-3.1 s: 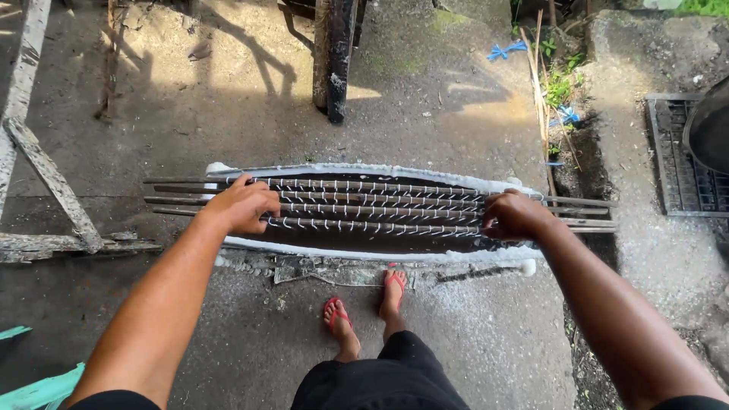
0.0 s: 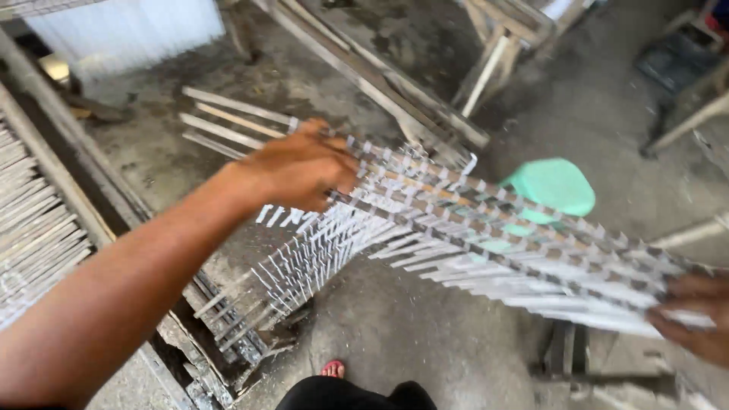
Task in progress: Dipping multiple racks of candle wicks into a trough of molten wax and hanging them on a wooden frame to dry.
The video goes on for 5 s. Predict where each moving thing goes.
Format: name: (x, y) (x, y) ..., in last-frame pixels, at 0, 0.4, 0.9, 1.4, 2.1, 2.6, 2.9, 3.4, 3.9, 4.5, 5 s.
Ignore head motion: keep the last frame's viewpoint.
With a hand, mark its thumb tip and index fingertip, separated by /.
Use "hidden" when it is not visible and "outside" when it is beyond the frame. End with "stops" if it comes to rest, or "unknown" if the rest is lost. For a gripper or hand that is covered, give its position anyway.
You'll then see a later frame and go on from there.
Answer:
bunch of rods with candle wicks: (501, 222) (354, 144) (346, 200) (351, 212) (337, 194) stops
left hand: (328, 208)/(338, 204) (238, 168)/(253, 152) (266, 225)/(274, 218) (270, 231)/(282, 222) (279, 323)/(279, 323) outside unknown
right hand: (654, 316)/(654, 308) (480, 109)/(475, 106) (395, 138)/(394, 138) (392, 154)/(392, 156) (374, 217)/(374, 213) outside (25, 377)/(10, 360) (37, 328)/(39, 312) (44, 329)/(51, 321) (41, 339)/(48, 330) (43, 345)/(55, 337)

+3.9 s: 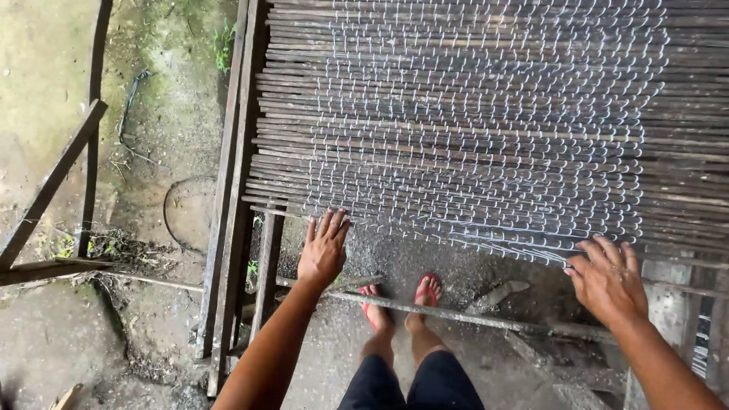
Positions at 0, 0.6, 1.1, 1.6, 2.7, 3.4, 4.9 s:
bunch of rods with candle wicks: (456, 231) (456, 238) (443, 235) (448, 253) outside outside outside
left hand: (341, 245)/(350, 219) (332, 243)/(348, 231) (334, 248)/(348, 242) (333, 259)/(342, 256) outside outside outside
right hand: (571, 271)/(570, 262) (567, 280)/(570, 273) (566, 287)/(566, 282) (563, 311)/(563, 305) outside outside outside

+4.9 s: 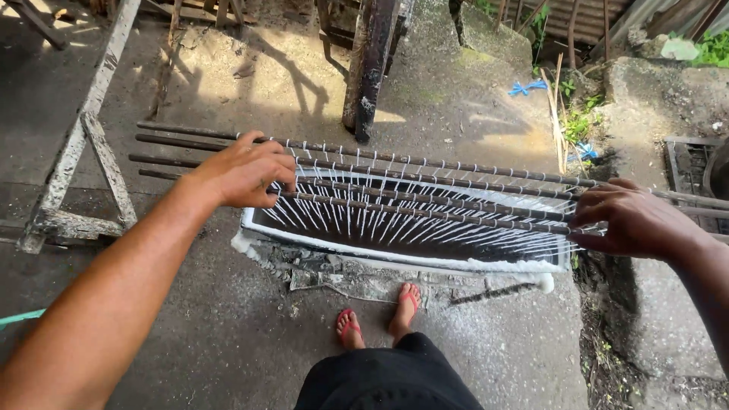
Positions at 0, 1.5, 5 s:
bunch of rods with candle wicks: (427, 188) (434, 201) outside
left hand: (275, 205)/(290, 199) (298, 210)/(310, 204) outside
right hand: (572, 246)/(567, 232) (569, 248)/(565, 236) outside

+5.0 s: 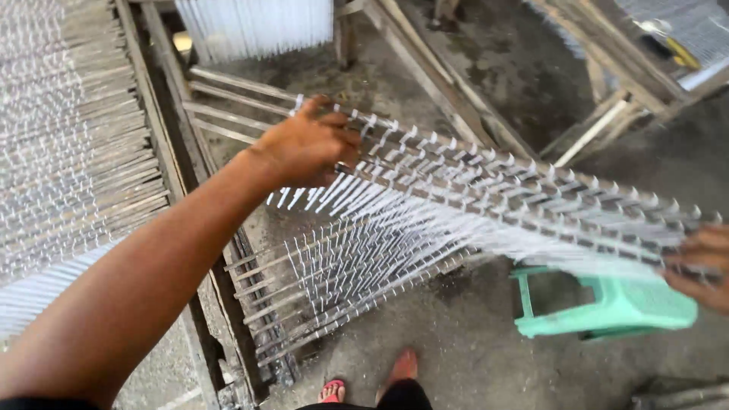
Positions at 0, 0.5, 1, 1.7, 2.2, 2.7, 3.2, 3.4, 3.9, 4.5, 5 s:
bunch of rods with candle wicks: (501, 205) (396, 171) (383, 207) (385, 138) stops
large batch of wick rods: (40, 194) (40, 194) (40, 194) (40, 194) (40, 194) (40, 194) outside outside outside outside outside
left hand: (335, 171)/(346, 175) (302, 186)/(313, 177) (307, 218)/(319, 209) (308, 253)/(306, 237) unknown
right hand: (662, 274)/(665, 262) (493, 137)/(490, 132) (452, 172)/(450, 171) (450, 190)/(442, 183) outside (85, 292)/(82, 272) outside/(7, 139) (0, 162)/(16, 137) (4, 184)/(21, 162) (7, 169)/(31, 147) (8, 170)/(20, 144)

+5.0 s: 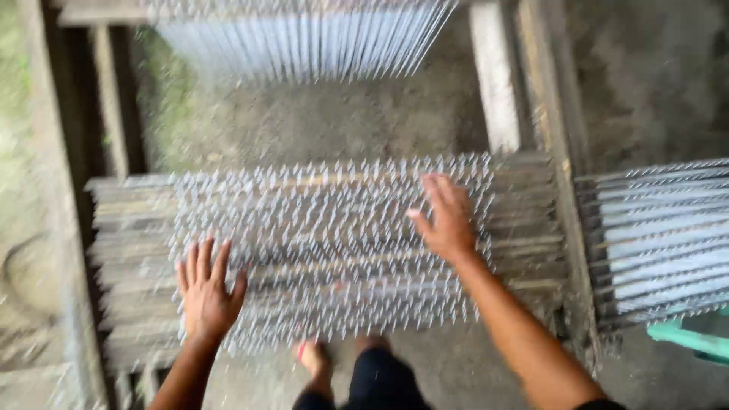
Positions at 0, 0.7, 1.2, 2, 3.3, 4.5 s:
bunch of rods with candle wicks: (336, 325) (336, 325) (346, 348) (346, 349) outside outside
left hand: (243, 276)/(227, 244) (234, 387)/(237, 355) (222, 388)/(235, 363) (222, 394)/(235, 370) outside outside
right hand: (411, 213)/(424, 178) (446, 333)/(445, 317) (449, 338)/(449, 329) (446, 357)/(445, 352) outside outside

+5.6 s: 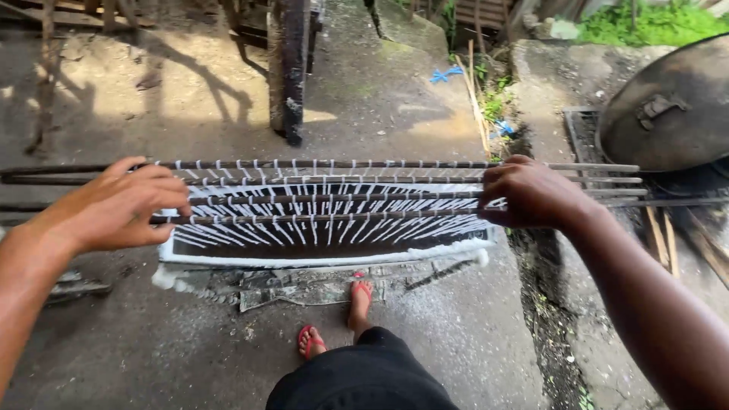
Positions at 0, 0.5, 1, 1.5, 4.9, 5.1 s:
bunch of rods with candle wicks: (333, 191) (336, 204) (334, 211) (351, 201) outside hidden
left hand: (172, 229)/(186, 226) (190, 236)/(201, 228) (196, 238)/(205, 232) (197, 234)/(210, 230) unknown
right hand: (479, 215)/(476, 212) (460, 227)/(458, 223) (452, 226)/(447, 223) (477, 218)/(471, 215) outside unknown

